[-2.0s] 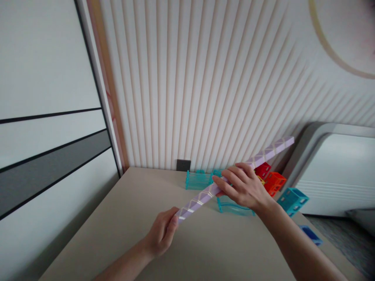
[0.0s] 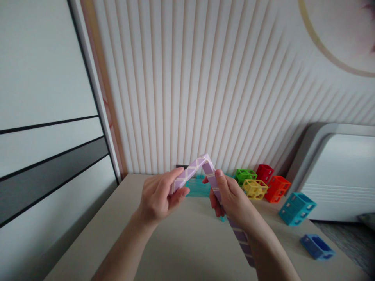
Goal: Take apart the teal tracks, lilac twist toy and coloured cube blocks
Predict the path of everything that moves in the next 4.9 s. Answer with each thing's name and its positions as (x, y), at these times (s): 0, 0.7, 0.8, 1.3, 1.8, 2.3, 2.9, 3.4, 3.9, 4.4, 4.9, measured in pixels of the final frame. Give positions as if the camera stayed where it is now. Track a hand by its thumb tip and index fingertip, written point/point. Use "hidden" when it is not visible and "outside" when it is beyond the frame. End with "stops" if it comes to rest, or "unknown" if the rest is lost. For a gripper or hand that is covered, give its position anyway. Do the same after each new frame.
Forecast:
lilac twist toy: (209, 169) (199, 171) (182, 185) (185, 177) (184, 184) (185, 181) (192, 188) (192, 188) (190, 179) (189, 190) (190, 213)
left hand: (186, 187)/(183, 173) (191, 179)/(196, 176) (192, 181)/(192, 172) (180, 168)/(178, 170) (178, 170)/(179, 174) (166, 164)/(168, 166) (190, 187)/(192, 175) (189, 187)/(184, 185) (182, 175)/(178, 172) (183, 187)/(182, 181) (185, 194)/(187, 191)
right hand: (214, 170)/(202, 182) (205, 174)/(195, 185) (195, 184)/(188, 190) (196, 188)/(198, 195) (196, 198)/(196, 210) (189, 186)/(180, 190) (192, 192)/(188, 190) (194, 192)/(192, 190) (202, 182)/(198, 173) (199, 199)/(194, 193) (204, 224)/(196, 220)

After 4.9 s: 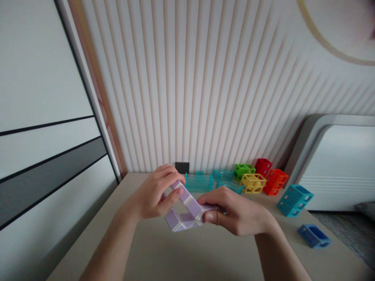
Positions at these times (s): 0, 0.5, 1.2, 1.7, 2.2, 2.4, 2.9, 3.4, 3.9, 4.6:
lilac twist toy: (187, 208) (184, 208) (181, 199) (181, 204) (178, 201) (176, 205) (161, 203) (166, 193) (169, 195) (173, 201)
left hand: (182, 189)/(184, 186) (194, 214)/(193, 191) (188, 193)/(190, 187) (188, 197)/(188, 184) (188, 180)/(186, 179) (188, 178)/(187, 182) (185, 168)/(186, 182) (171, 159)/(178, 172) (174, 156)/(179, 173) (181, 167)/(190, 177)
right hand: (201, 217)/(194, 214) (193, 198)/(196, 213) (197, 184)/(199, 189) (194, 183)/(201, 203) (192, 179)/(196, 196) (194, 181)/(194, 190) (199, 190)/(194, 177) (190, 177)/(190, 169) (192, 176)/(184, 169) (193, 172)/(188, 177)

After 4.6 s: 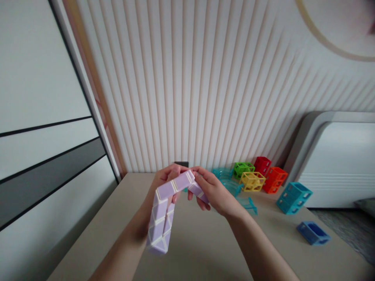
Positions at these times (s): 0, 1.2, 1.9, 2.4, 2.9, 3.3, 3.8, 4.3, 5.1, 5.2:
lilac twist toy: (168, 201) (149, 186) (141, 180) stops
yellow cube block: (257, 180) (257, 180) (257, 180) (257, 175) (256, 171) (214, 179) (189, 205) (188, 203) (164, 180) (163, 180)
yellow cube block: hidden hidden hidden hidden hidden (212, 195) (184, 232) (185, 237) (172, 194) (171, 193)
yellow cube block: hidden hidden hidden (248, 177) (247, 169) (199, 177) (176, 202) (175, 200) (138, 183) (139, 184)
yellow cube block: (247, 183) (247, 183) (247, 183) (247, 186) (246, 177) (197, 194) (172, 221) (172, 218) (139, 196) (140, 197)
left hand: (179, 167)/(188, 176) (149, 175)/(147, 170) (170, 177)/(172, 177) (183, 223)/(187, 225) (184, 224)/(186, 227) (182, 220)/(181, 200) (172, 208)/(174, 195) (172, 206)/(173, 194) (137, 185)/(134, 181) (137, 185)/(135, 180)
right hand: (191, 172)/(186, 177) (175, 210)/(169, 204) (234, 191)/(228, 186) (256, 182)/(245, 170) (258, 173)/(253, 166) (213, 187)/(212, 177) (191, 208)/(188, 202) (189, 208)/(189, 199) (162, 184)/(167, 178) (162, 184)/(167, 178)

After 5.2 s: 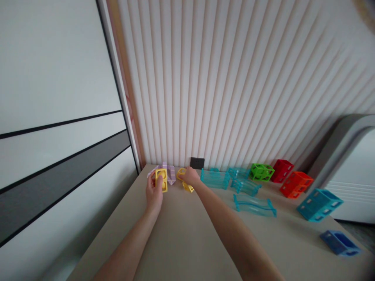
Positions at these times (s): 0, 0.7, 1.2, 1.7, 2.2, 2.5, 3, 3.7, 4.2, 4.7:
yellow cube block: (188, 187) (176, 185) stops
yellow cube block: (161, 174) (163, 175) (163, 176) (164, 175) (169, 176) (178, 182) (189, 190) stops
yellow cube block: (163, 186) (167, 186) (166, 188) (167, 188) (167, 189) (171, 191) (154, 182) (153, 180) (155, 180) (156, 179)
left hand: (160, 175)/(158, 171) (161, 176)/(162, 174) (161, 177)/(162, 176) (162, 175)/(166, 175) (164, 176)/(166, 171) (171, 186)/(175, 176) (156, 176)/(157, 176) (157, 176)/(155, 176) (155, 175)/(155, 174) (173, 183)/(174, 179)
right hand: (180, 177)/(184, 171) (177, 177)/(175, 173) (179, 181)/(175, 179) (177, 179)/(172, 176) (177, 175)/(173, 171) (177, 192)/(178, 179) (189, 197)/(191, 188) (193, 203)/(195, 187) (316, 196)/(347, 188) (315, 197)/(339, 189)

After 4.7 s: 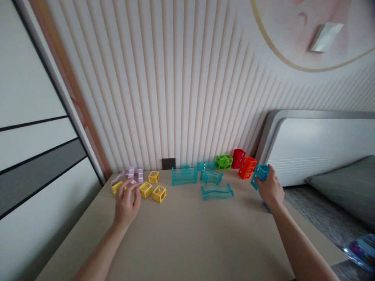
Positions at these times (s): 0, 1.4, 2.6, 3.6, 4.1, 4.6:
teal cube block: (257, 183) (164, 222) (103, 198) (99, 201) stops
teal cube block: (260, 177) (177, 209) (173, 218) (129, 195) (128, 197) (126, 198)
teal cube block: (264, 170) (186, 197) (180, 203) (165, 213) (145, 215) (145, 215)
left hand: (138, 189)/(139, 184) (169, 220)/(174, 202) (104, 190)/(100, 189) (132, 195)/(129, 188) (130, 196)/(127, 196) (131, 194)/(130, 189)
right hand: (256, 175)/(269, 165) (186, 203)/(187, 190) (179, 210)/(181, 194) (164, 224)/(167, 207) (145, 228)/(145, 203) (151, 227)/(147, 204)

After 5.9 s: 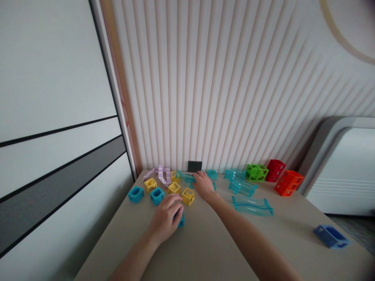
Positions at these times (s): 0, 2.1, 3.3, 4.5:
translucent teal curved track: (243, 187) hidden (165, 175) (178, 174)
left hand: (180, 207)/(183, 209) (182, 205)/(185, 206) (182, 207)/(186, 207) (224, 219)/(231, 204)

